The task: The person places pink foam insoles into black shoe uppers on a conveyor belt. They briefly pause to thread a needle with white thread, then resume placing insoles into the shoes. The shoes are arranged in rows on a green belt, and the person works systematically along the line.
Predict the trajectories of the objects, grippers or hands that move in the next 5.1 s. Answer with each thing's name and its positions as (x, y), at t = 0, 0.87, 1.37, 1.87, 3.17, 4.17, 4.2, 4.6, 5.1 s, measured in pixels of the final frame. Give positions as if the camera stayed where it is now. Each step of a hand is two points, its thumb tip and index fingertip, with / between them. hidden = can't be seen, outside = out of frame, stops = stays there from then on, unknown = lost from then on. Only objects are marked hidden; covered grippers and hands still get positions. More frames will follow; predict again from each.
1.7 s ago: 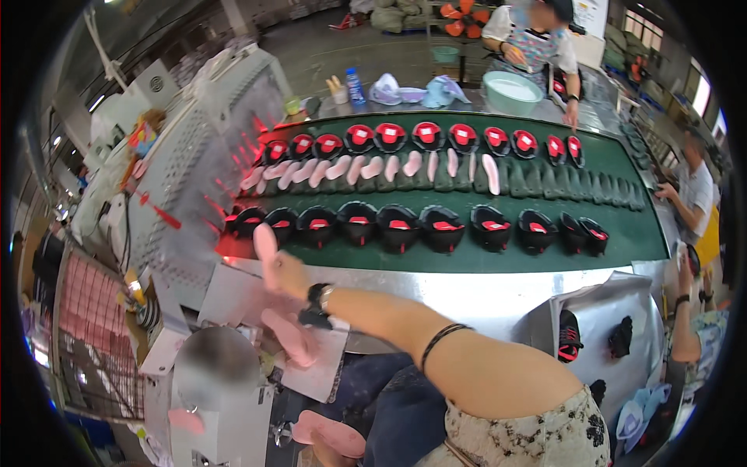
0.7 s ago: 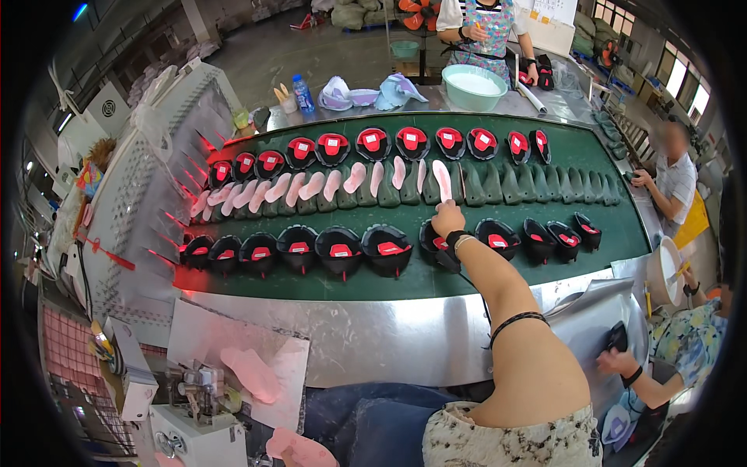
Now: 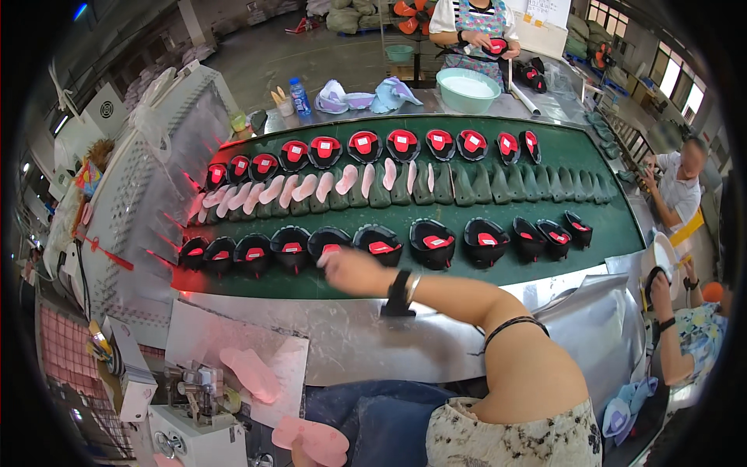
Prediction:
pink foam insole: hidden (226, 384) (210, 376) (325, 241) (408, 200) stops
pink foam insole: hidden hidden hidden hidden (217, 416) (289, 281) (324, 259) (497, 196) (472, 210)
stack of pink foam insoles: (312, 440) (312, 464) outside (309, 460) outside (317, 462) (317, 459) (320, 446) (338, 443)
left hand: (311, 437)/(309, 446) (286, 463)/(302, 446) outside/(302, 457) (302, 456)/(304, 459) (288, 466)/(303, 451) (322, 457)/(310, 453) (319, 455)/(307, 452) (311, 441)/(324, 436) (319, 434)/(316, 427)
right hand: (334, 278)/(325, 267) (231, 366)/(235, 359) (213, 364)/(217, 353) (331, 250)/(335, 248) (251, 376)/(244, 363) (316, 260)/(319, 259) (342, 246)/(345, 244) (495, 204)/(495, 197) (328, 422)/(334, 415)

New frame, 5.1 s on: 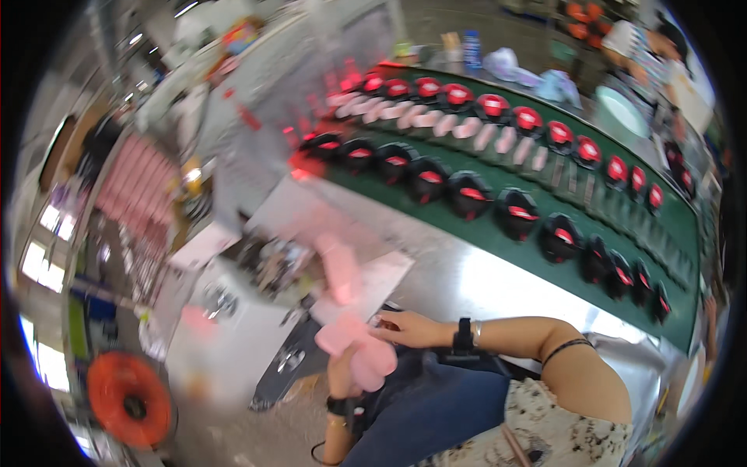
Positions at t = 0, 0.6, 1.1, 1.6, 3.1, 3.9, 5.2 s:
pink foam insole: (581, 190) (559, 176) stops
pink foam insole: (343, 335) (306, 237) (317, 207) (588, 195) (571, 182) stops
pink foam insole: hidden hidden hidden hidden (324, 255) (585, 204) (583, 194)
stack of pink foam insoles: (370, 361) (341, 384) (332, 386) (344, 363) (347, 387) (356, 369) (355, 390)
left hand: (357, 344)/(357, 337) (314, 370)/(340, 362) (312, 376)/(332, 371) (351, 356)/(349, 361) (329, 374)/(348, 367) (334, 357)/(342, 369) (333, 377)/(354, 367)
right hand: (376, 333)/(383, 331) (316, 245)/(320, 231) (304, 224)/(309, 229) (584, 206)/(589, 205) (319, 244)/(322, 231) (583, 213)/(585, 215) (332, 256)/(336, 254)

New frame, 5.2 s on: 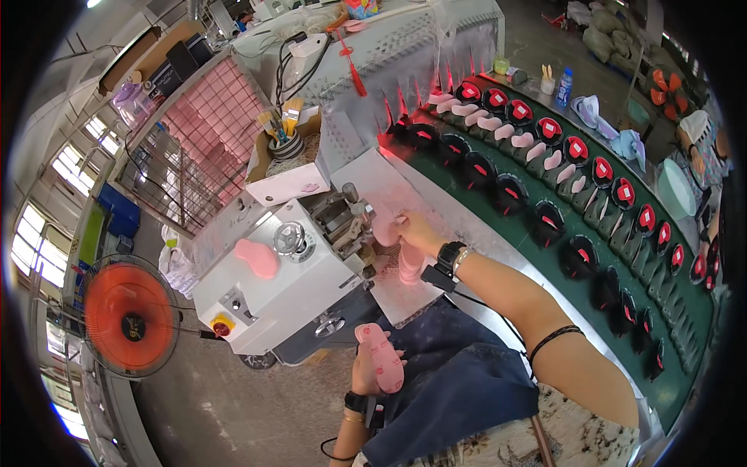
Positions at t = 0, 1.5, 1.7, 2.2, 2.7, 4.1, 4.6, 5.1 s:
pink foam insole: (386, 224) (652, 248) (652, 248) hidden hidden hidden hidden hidden
stack of pink foam insoles: (381, 357) (404, 356) (433, 351) (440, 367) (442, 378) (441, 376) (443, 373) (442, 369)
left hand: (364, 339)/(385, 335) (408, 334)/(413, 336) (440, 340)/(446, 340) (446, 363)/(449, 350) (398, 331)/(404, 329) (382, 329)/(385, 330) (337, 331)/(344, 331) (384, 351)/(389, 366)
right hand: (393, 225)/(396, 225) (592, 231)/(597, 222) (463, 281)/(462, 258) (413, 338)/(408, 300) (408, 349)/(398, 306) (406, 347)/(393, 317) (410, 339)/(397, 313) (414, 330)/(403, 302)

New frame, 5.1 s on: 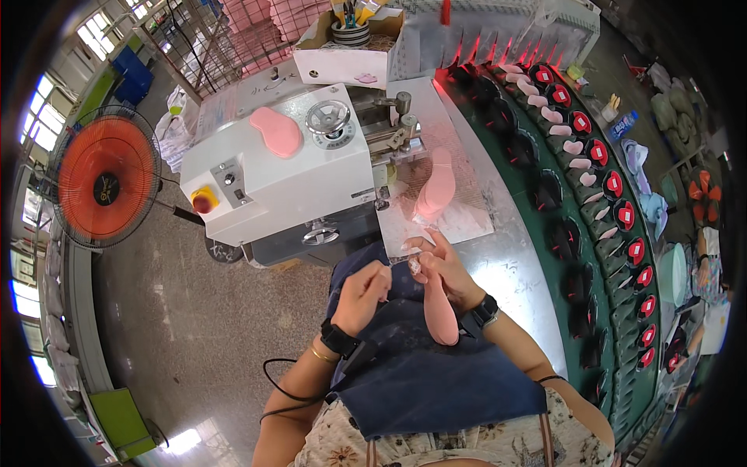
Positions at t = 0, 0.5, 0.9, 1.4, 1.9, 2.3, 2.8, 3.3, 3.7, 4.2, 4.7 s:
stack of pink foam insoles: (438, 308) (434, 312) (431, 313) (430, 316) (428, 319) (423, 319) (423, 321) (423, 323) (438, 316) stops
left hand: (385, 270)/(384, 289) (402, 279)/(399, 274) (391, 276)/(392, 270) (357, 257)/(358, 256) (380, 278)/(378, 271) (376, 281)/(375, 279) (378, 281)/(378, 272) (370, 267)/(369, 264) (383, 275)/(383, 270) (399, 283)/(402, 276) (366, 248)/(368, 242)
right hand: (423, 256)/(417, 224) (416, 260)/(410, 226) (411, 262)/(406, 232) (405, 269)/(404, 230) (400, 272)/(402, 226) (396, 287)/(390, 238) (395, 288)/(393, 232) (396, 290)/(394, 232) (425, 261)/(415, 227) (412, 273)/(400, 234) (417, 275)/(395, 238)

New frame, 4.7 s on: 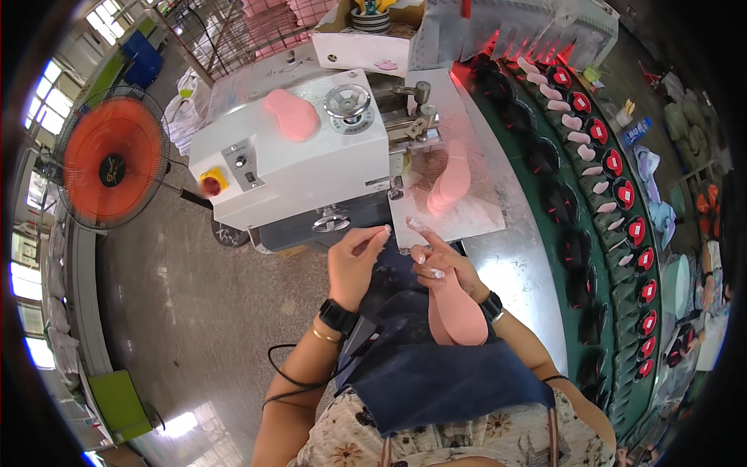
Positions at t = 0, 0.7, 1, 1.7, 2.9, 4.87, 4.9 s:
stack of pink foam insoles: (455, 309) (449, 318) (449, 319) (451, 326) (445, 332) (434, 338) (434, 338)
left hand: (383, 236)/(385, 230) (394, 235)/(394, 231) (378, 232)/(376, 232) (392, 235)/(394, 234) (391, 247)/(399, 239) (382, 255)/(381, 246) (382, 255)/(381, 247)
right hand: (434, 264)/(413, 227) (419, 278)/(395, 232) (420, 281)/(391, 233) (420, 284)/(400, 232) (410, 287)/(387, 251) (392, 293)/(376, 250) (391, 293)/(376, 250)

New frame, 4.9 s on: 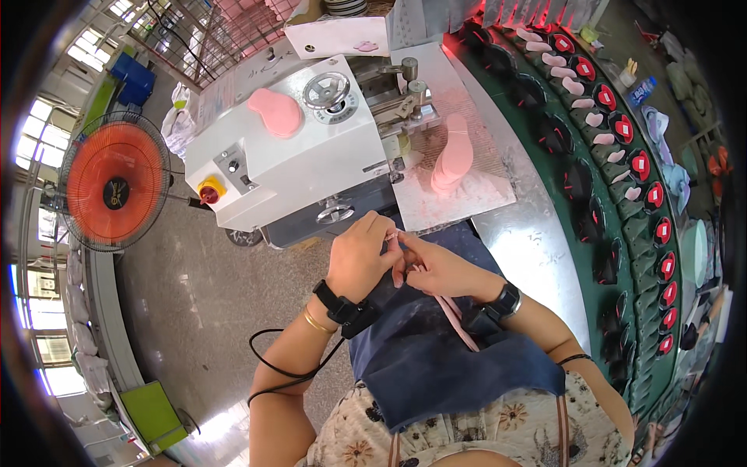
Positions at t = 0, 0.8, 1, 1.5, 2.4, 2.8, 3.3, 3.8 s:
stack of pink foam insoles: (454, 318) (456, 313) (455, 314) (452, 320) (454, 324) (452, 328) stops
left hand: (391, 240)/(389, 232) (344, 232)/(348, 242) (368, 233)/(371, 233) (382, 244)/(389, 234) (379, 238)/(381, 231) (381, 247)/(386, 237) (353, 219)/(346, 215) (391, 246)/(392, 237)
right hand: (406, 278)/(385, 235) (411, 268)/(386, 220) (414, 270)/(384, 225) (410, 277)/(382, 234) (412, 282)/(386, 240) (408, 283)/(387, 242) (411, 285)/(392, 251) (415, 280)/(399, 243)

